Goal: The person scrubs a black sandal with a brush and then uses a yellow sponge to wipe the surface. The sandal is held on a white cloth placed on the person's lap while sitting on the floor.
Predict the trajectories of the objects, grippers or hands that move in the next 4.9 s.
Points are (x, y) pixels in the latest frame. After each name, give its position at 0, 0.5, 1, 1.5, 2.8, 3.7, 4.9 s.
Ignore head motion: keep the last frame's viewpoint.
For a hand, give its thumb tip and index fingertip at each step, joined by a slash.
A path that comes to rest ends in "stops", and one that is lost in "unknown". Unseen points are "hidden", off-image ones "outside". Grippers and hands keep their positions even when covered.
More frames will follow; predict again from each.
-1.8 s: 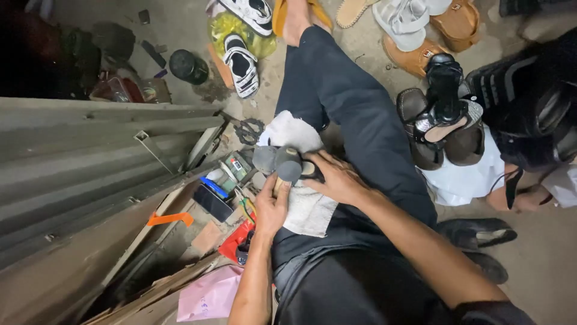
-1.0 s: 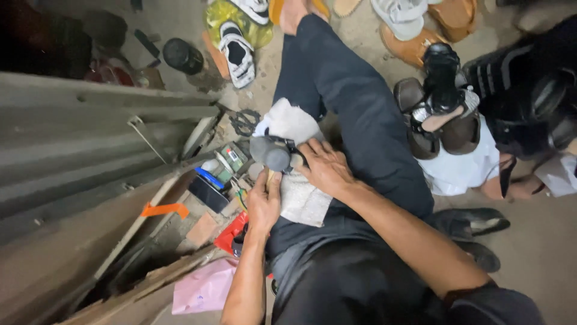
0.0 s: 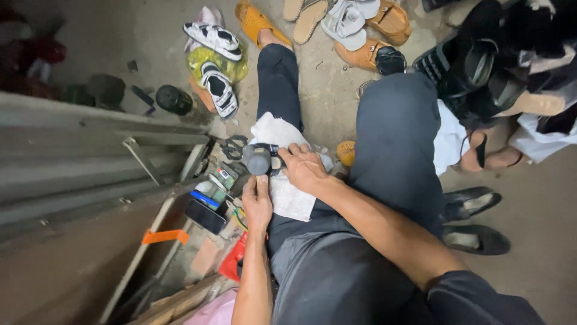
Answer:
black heeled sandal: (272, 157) (246, 170) (234, 194) (269, 146) (281, 131) (287, 135) (279, 130)
gray rubber mallet: (259, 167) (230, 199) (230, 235) (264, 161) (262, 126) (230, 112) (226, 142)
left hand: (262, 177)/(261, 172) (242, 208)/(246, 227) (242, 244)/(249, 258) (266, 168)/(269, 166) (263, 133)/(265, 139) (232, 124)/(245, 132) (228, 152)/(240, 164)
right hand: (284, 170)/(282, 155) (263, 197)/(255, 182) (267, 223)/(260, 207) (285, 173)/(284, 148) (291, 143)/(289, 122) (304, 151)/(301, 129) (293, 145)/(292, 122)

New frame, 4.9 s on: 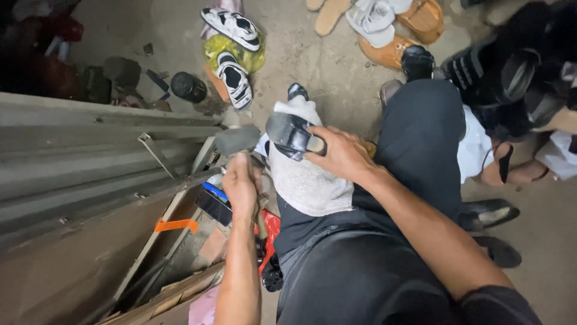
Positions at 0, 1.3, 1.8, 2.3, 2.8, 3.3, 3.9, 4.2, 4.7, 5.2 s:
black heeled sandal: (294, 137) (296, 132) (296, 132) (289, 127) (290, 127) (296, 132) (298, 138) (306, 144) (304, 145) (301, 145)
gray rubber mallet: (239, 145) (273, 169) (282, 166) (274, 156) (275, 158) (276, 162) (262, 163) (241, 147) (231, 124) (239, 129)
left hand: (240, 156)/(252, 169) (275, 183)/(279, 190) (281, 179)/(282, 187) (277, 169)/(279, 167) (278, 169)/(280, 176) (277, 177)/(280, 174) (268, 176)/(277, 184) (250, 163)/(257, 159) (234, 141)/(244, 145) (242, 146)/(249, 164)
right hand: (307, 154)/(307, 129) (301, 170)/(308, 134) (303, 170)/(310, 134) (298, 160)/(301, 128) (300, 161)/(303, 129) (305, 165)/(308, 134) (314, 169)/(313, 136) (327, 175)/(323, 140) (327, 177)/(321, 142) (320, 177)/(315, 142)

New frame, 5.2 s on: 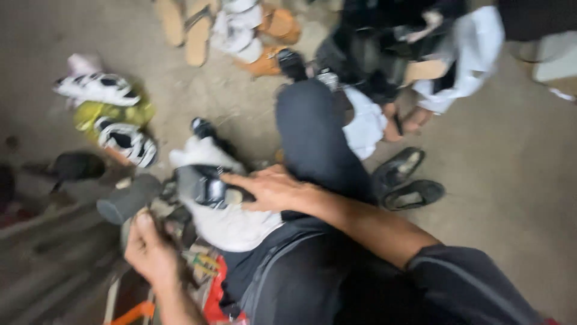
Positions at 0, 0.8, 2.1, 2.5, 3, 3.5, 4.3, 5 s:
black heeled sandal: (209, 187) (197, 177) (176, 173) (178, 171) (179, 172) (184, 173) (188, 172) (190, 178)
gray rubber mallet: (132, 203) (183, 202) (190, 203) (186, 210) (194, 211) (180, 213) (193, 209) (200, 214)
left hand: (143, 218)/(159, 233) (188, 215)/(184, 205) (194, 216)/(204, 225) (193, 225)/(205, 239) (200, 226)/(207, 239) (187, 226)/(200, 234) (199, 223)/(205, 227) (205, 223)/(200, 215)
right hand: (241, 208)/(223, 177) (215, 200)/(204, 170) (212, 197)/(196, 166) (213, 195)/(198, 163) (221, 194)/(201, 162) (216, 202)/(206, 166) (213, 202)/(208, 167) (217, 205)/(201, 166)

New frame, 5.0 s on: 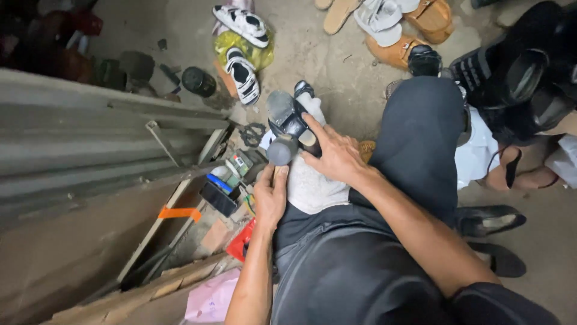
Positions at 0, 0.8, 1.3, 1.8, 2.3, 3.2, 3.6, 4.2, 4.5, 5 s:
black heeled sandal: (292, 121) (285, 123) (300, 121) (309, 127) (305, 135) (277, 134) (284, 128) (273, 134) (277, 132) (279, 137)
gray rubber mallet: (282, 156) (277, 159) (260, 161) (251, 137) (248, 138) (232, 146) (251, 141) (247, 135) (261, 139) (256, 138)
left hand: (283, 165)/(280, 157) (280, 167)/(278, 157) (268, 169)/(272, 176) (253, 142)/(259, 152) (241, 144)/(253, 153) (231, 155)/(238, 167) (250, 148)/(257, 156) (250, 146)/(247, 139) (260, 148)/(251, 140) (259, 156)/(257, 148)
right hand: (302, 154)/(305, 115) (297, 153)/(295, 117) (318, 144)/(315, 117) (329, 145)/(321, 119) (327, 152)/(317, 124) (291, 124)/(300, 105) (293, 123)/(305, 108) (288, 145)/(293, 124) (289, 145)/(292, 123) (291, 152)/(291, 130)

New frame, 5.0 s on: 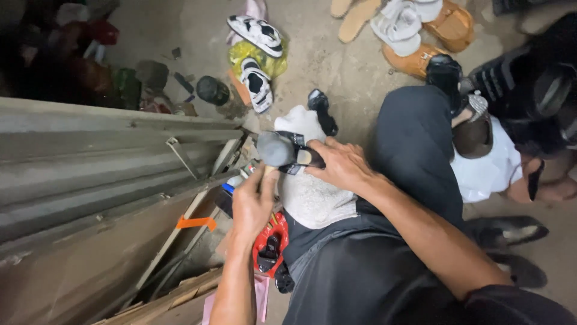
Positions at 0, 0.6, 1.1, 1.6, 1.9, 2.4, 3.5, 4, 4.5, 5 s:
black heeled sandal: (297, 153) (288, 152) (276, 152) (292, 144) (306, 136) (304, 134) (331, 148) (342, 155) (341, 157) (333, 155)
gray rubber mallet: (274, 155) (281, 219) (301, 227) (291, 221) (291, 221) (291, 221) hidden hidden hidden hidden
yellow wooden shoe brush: hidden (286, 167) (286, 167) (295, 163) (294, 164) (291, 162) (289, 146) (308, 156) (304, 160) (311, 158)
left hand: (279, 176)/(276, 168) (280, 230)/(278, 229) (307, 242)/(298, 239) (315, 202)/(308, 204) (302, 188)/(294, 196) (301, 184)/(291, 185) (291, 161)/(277, 142) (305, 175)/(294, 153) (303, 178)/(293, 156) (309, 179)/(298, 156)
right hand: (309, 170)/(308, 146) (310, 180)/(314, 148) (303, 179)/(298, 151) (310, 175)/(307, 152) (317, 169)/(320, 147) (316, 167)/(318, 144) (349, 158)/(344, 147) (356, 154)/(349, 151) (357, 153)/(350, 154) (359, 149)/(353, 153)

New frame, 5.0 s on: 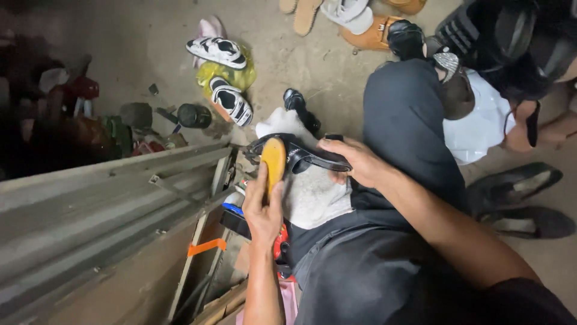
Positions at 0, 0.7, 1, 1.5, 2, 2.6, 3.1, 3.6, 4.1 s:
black heeled sandal: (300, 155) (299, 152) (298, 150) (302, 150) (297, 150) (297, 153) (291, 151) (295, 146) (291, 163)
yellow wooden shoe brush: (273, 166) (266, 172) (260, 173) (242, 162) (243, 166) (252, 165) (252, 172) (254, 176) (247, 189)
left hand: (280, 186)/(262, 167) (284, 183)/(267, 164) (283, 185)/(266, 166) (274, 167)/(257, 152) (269, 168)/(254, 152) (263, 174)/(247, 155) (268, 176)/(248, 161) (273, 178)/(254, 164) (264, 186)/(247, 169)
right hand: (322, 144)/(321, 148) (311, 142)/(309, 151) (316, 141)/(315, 140) (323, 139)/(316, 152) (301, 178)/(307, 133) (310, 180)/(305, 141) (283, 169)/(290, 179) (294, 154)/(299, 172) (296, 188)/(298, 149)

